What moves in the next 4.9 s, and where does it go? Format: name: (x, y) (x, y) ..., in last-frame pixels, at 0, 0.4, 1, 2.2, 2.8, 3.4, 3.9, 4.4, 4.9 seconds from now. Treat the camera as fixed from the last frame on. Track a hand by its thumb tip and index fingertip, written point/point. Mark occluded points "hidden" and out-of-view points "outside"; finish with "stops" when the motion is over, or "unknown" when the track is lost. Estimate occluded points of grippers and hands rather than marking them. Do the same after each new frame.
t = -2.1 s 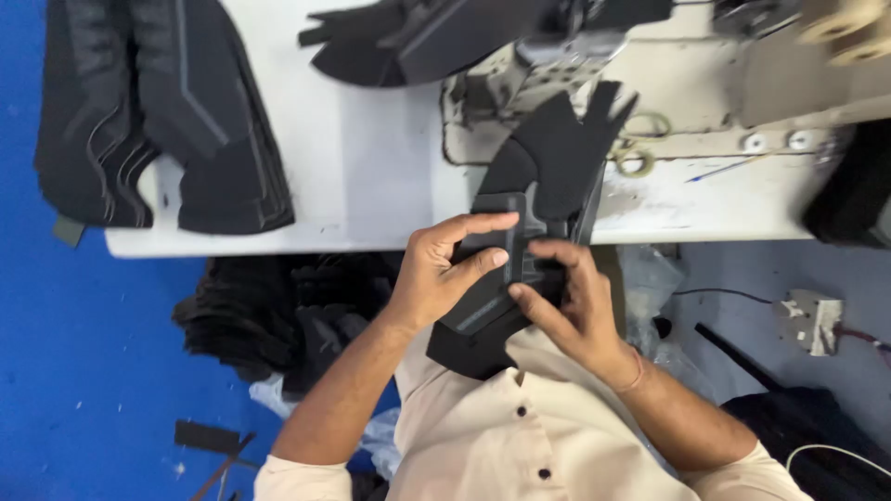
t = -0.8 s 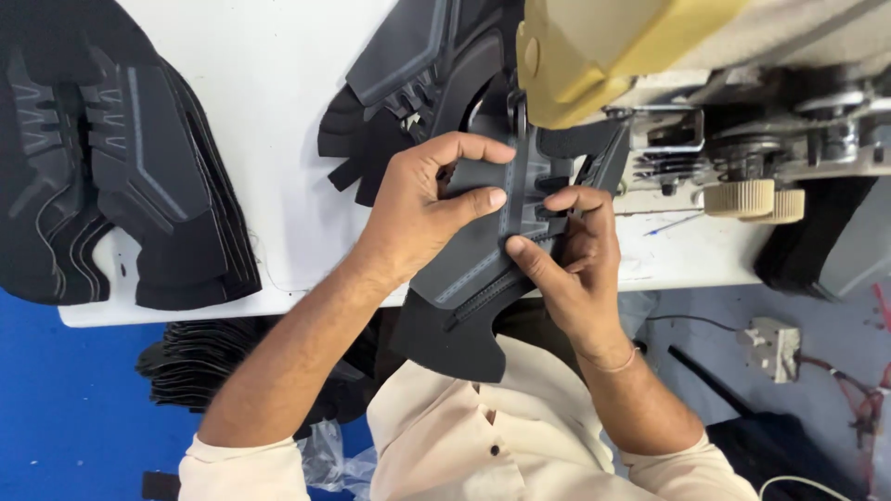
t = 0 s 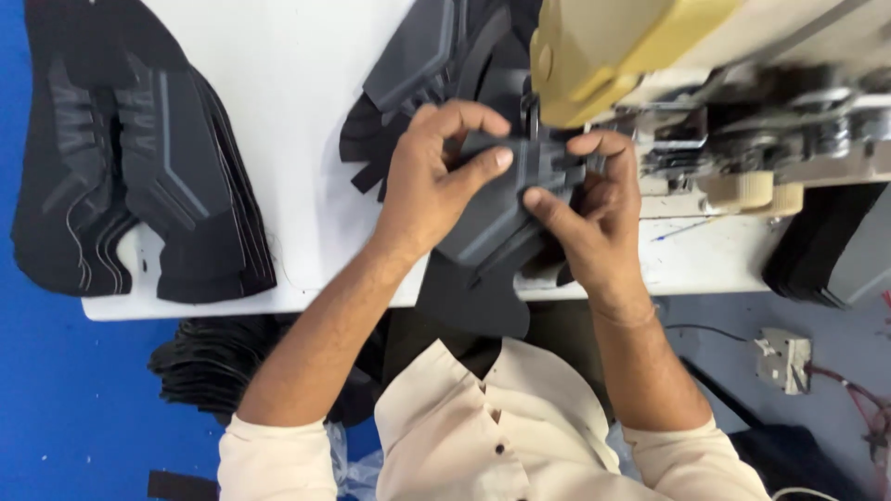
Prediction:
black shoe upper with grey panels: (508, 188) (496, 174) (486, 126) (488, 131) (492, 89) (431, 100) (405, 143) (330, 149) (330, 149)
black shoe upper with grey panels: (411, 81) (411, 81) (411, 81) (411, 81) (411, 81) (411, 81) (411, 81) (423, 223) (417, 240)
scissors with pale green handles: (582, 209) (582, 209) (582, 209) (582, 209) (582, 209) (582, 209) (582, 209) (574, 240) (442, 235)
left hand: (506, 159)/(499, 133) (498, 207)/(500, 153) (492, 154)/(494, 92) (489, 188)/(483, 99) (501, 145)/(477, 47) (497, 154)/(437, 98) (520, 209)/(472, 166) (396, 204)/(329, 181) (396, 226)/(366, 197)
right hand: (528, 198)/(575, 146) (531, 202)/(579, 140) (539, 170)/(593, 116) (567, 240)/(583, 194) (576, 193)/(592, 158) (609, 104)/(626, 81) (638, 113)/(625, 101) (605, 267)/(615, 260) (475, 276)/(493, 228)

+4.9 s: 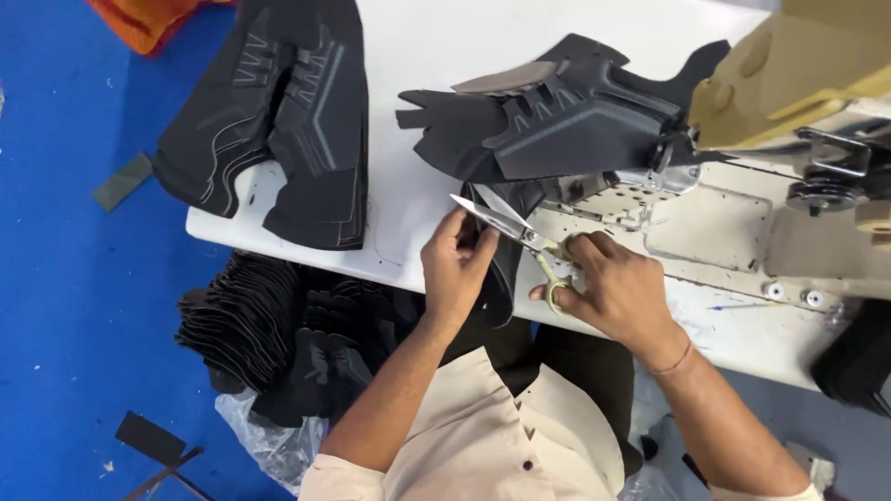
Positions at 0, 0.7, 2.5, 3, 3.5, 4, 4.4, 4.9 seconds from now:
black shoe upper with grey panels: (494, 250) outside hidden hidden hidden hidden hidden hidden
black shoe upper with grey panels: (278, 111) (278, 111) (507, 288) (520, 296) (516, 292) (507, 300) stops
grey side panel: hidden hidden (782, 322) (467, 308) (461, 309) stops
scissors with pale green handles: (536, 244) (590, 273) (600, 254) stops
left hand: (491, 227)/(473, 196) (393, 56)/(406, 38) (443, 316)/(450, 297) (434, 334)/(455, 309) (456, 349)/(453, 306) stops
right hand: (548, 291)/(574, 254) (614, 302)/(620, 278) (782, 365)/(782, 372) (493, 332)/(494, 318) (498, 330)/(497, 315) (475, 339)/(503, 278) (478, 336)/(502, 282) (493, 336)/(509, 288)

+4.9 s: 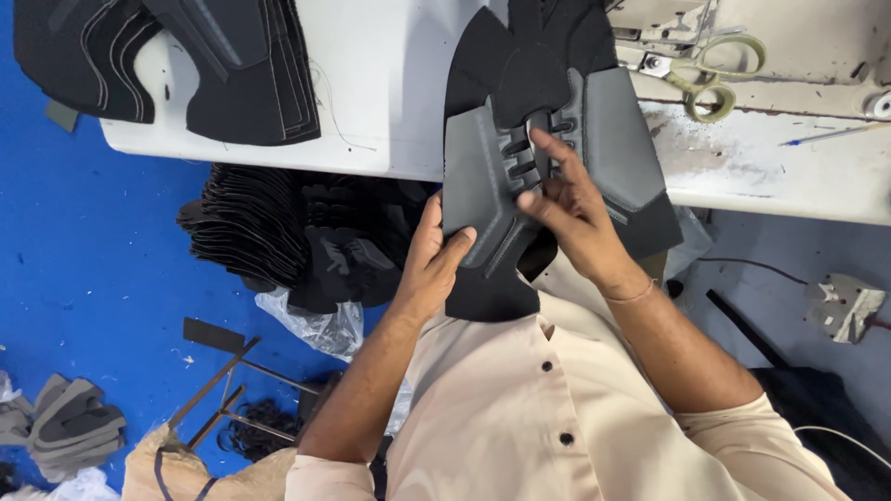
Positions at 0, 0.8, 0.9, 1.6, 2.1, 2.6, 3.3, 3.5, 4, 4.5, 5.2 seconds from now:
black shoe upper with grey panels: (543, 160) (541, 155) (543, 157) (548, 155) (609, 134) (598, 64) (632, 13) (633, 9) outside outside outside
grey side panel: (473, 184) (476, 200) (473, 200) (482, 204) (564, 140) (587, 10) outside outside outside outside outside
left hand: (472, 230)/(466, 184) (483, 191)/(484, 179) (482, 191)/(483, 180) (485, 194)/(485, 157) (581, 129)/(613, 78) (620, 8)/outside outside outside outside outside outside
right hand: (521, 207)/(537, 143) (518, 227)/(544, 160) (517, 227)/(545, 158) (520, 236)/(542, 184) (580, 204)/(607, 171) (586, 110)/(639, 77) (642, 33)/outside (654, 31)/outside outside outside outside

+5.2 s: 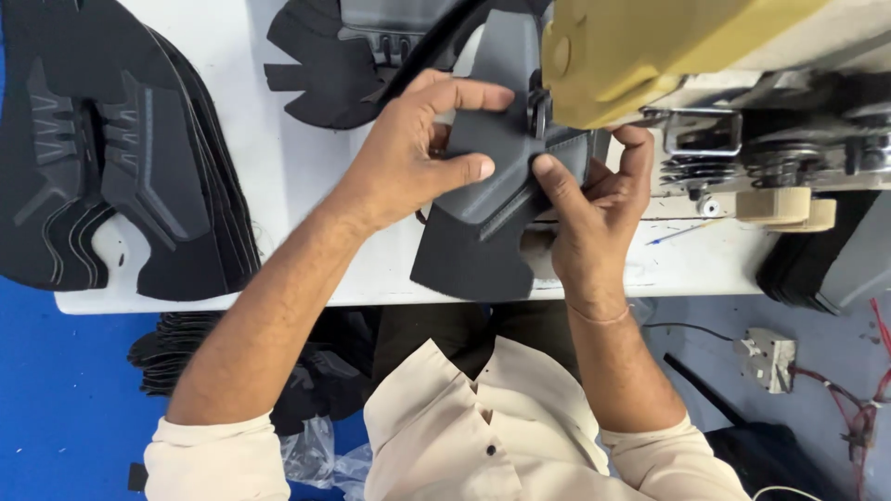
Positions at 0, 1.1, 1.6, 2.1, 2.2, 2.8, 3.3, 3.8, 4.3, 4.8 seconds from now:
black shoe upper with grey panels: (369, 53) (369, 53) (369, 53) (369, 53) (369, 53) (369, 53) (369, 53) (369, 53) (289, 115) (277, 108)
black shoe upper with grey panels: (504, 153) (531, 141) (528, 123) (531, 98) (523, 90) (438, 84) (435, 118) (452, 112) stops
grey side panel: (490, 132) (505, 127) (503, 108) (509, 75) (501, 74) (447, 115) (466, 141) stops
scissors with pale green handles: (561, 202) (561, 202) (561, 202) (561, 202) (561, 202) (561, 202) (561, 202) (562, 204) (535, 258) (508, 212)
left hand: (489, 167)/(507, 101) (497, 171)/(506, 93) (514, 187)/(523, 84) (520, 146)/(518, 35) (518, 145)/(511, 34) (504, 155)/(471, 88) (520, 152)/(469, 102) (437, 209)/(354, 204) (423, 215)/(327, 194) (417, 219)/(360, 194)
right hand: (544, 161)/(603, 125) (564, 247)/(612, 181) (561, 249)/(587, 197) (578, 202)/(604, 155) (582, 193)/(605, 147) (586, 154)/(610, 125) (616, 89)/(611, 100) (589, 225)/(584, 200) (547, 317)/(567, 271) (554, 241)/(553, 215)

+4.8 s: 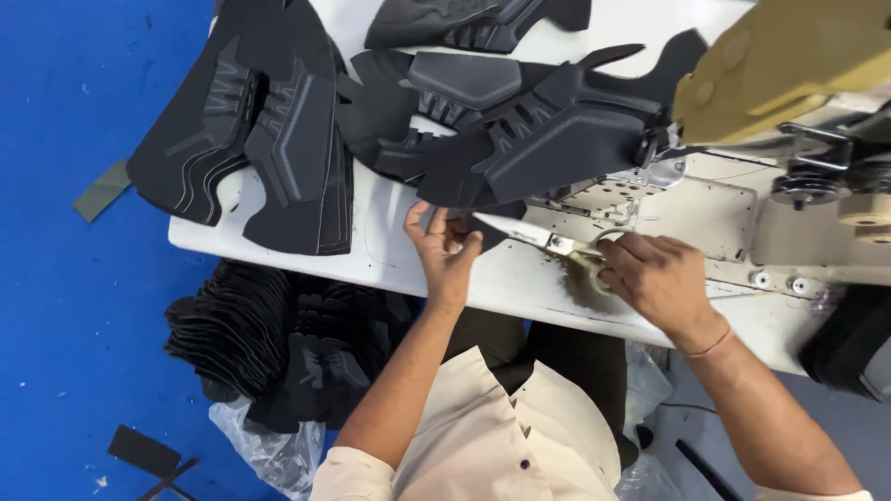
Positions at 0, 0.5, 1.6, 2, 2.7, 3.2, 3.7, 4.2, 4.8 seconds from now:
black shoe upper with grey panels: (425, 109) outside (502, 27) stops
black shoe upper with grey panels: (253, 125) (253, 125) (247, 121) (248, 116) (258, 282) (508, 316) (510, 331) (504, 324) (511, 330)
grey side panel: hidden hidden hidden outside (878, 397) (554, 334) (457, 343) (451, 338) (464, 345)
scissors with pale green handles: (564, 246) (617, 257) stops
left hand: (480, 237)/(439, 205) (502, 116)/(503, 97) (222, 131)/(125, 60) (211, 133)/(131, 69) (243, 342)/(261, 320) (437, 345)/(458, 338) (436, 363)/(459, 350) (442, 371)/(450, 346) (454, 381)/(465, 359)
right hand: (603, 275)/(606, 252) (641, 295)/(651, 269) unknown

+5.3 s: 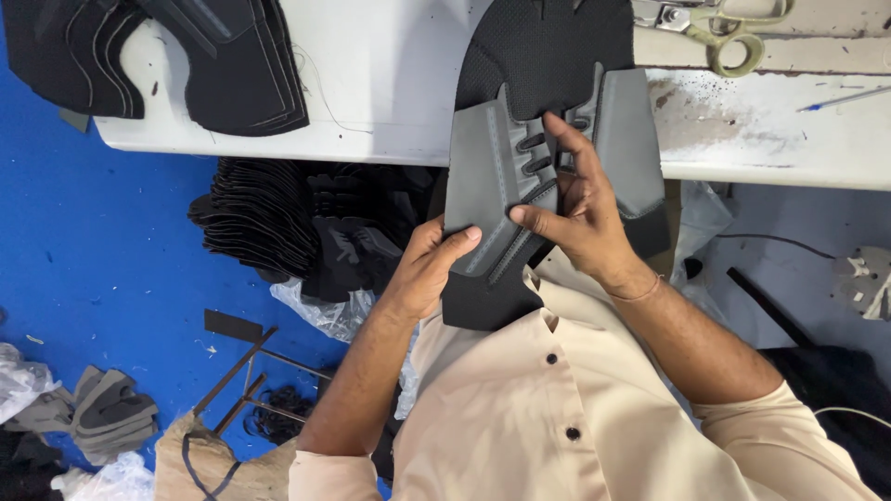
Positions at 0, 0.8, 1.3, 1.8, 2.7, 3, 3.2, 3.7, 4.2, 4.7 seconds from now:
black shoe upper with grey panels: (546, 160) (582, 155) (648, 78) (596, 10) outside outside outside outside outside outside
grey side panel: (482, 185) (512, 201) (585, 90) outside outside outside outside outside outside outside
left hand: (474, 232)/(494, 217) (533, 201)/(538, 156) (628, 81)/(686, 1) outside outside outside outside outside outside outside
right hand: (516, 216)/(548, 119) (548, 243)/(595, 153) (592, 170)/(618, 148) (566, 88)/(605, 73) outside outside outside outside outside outside

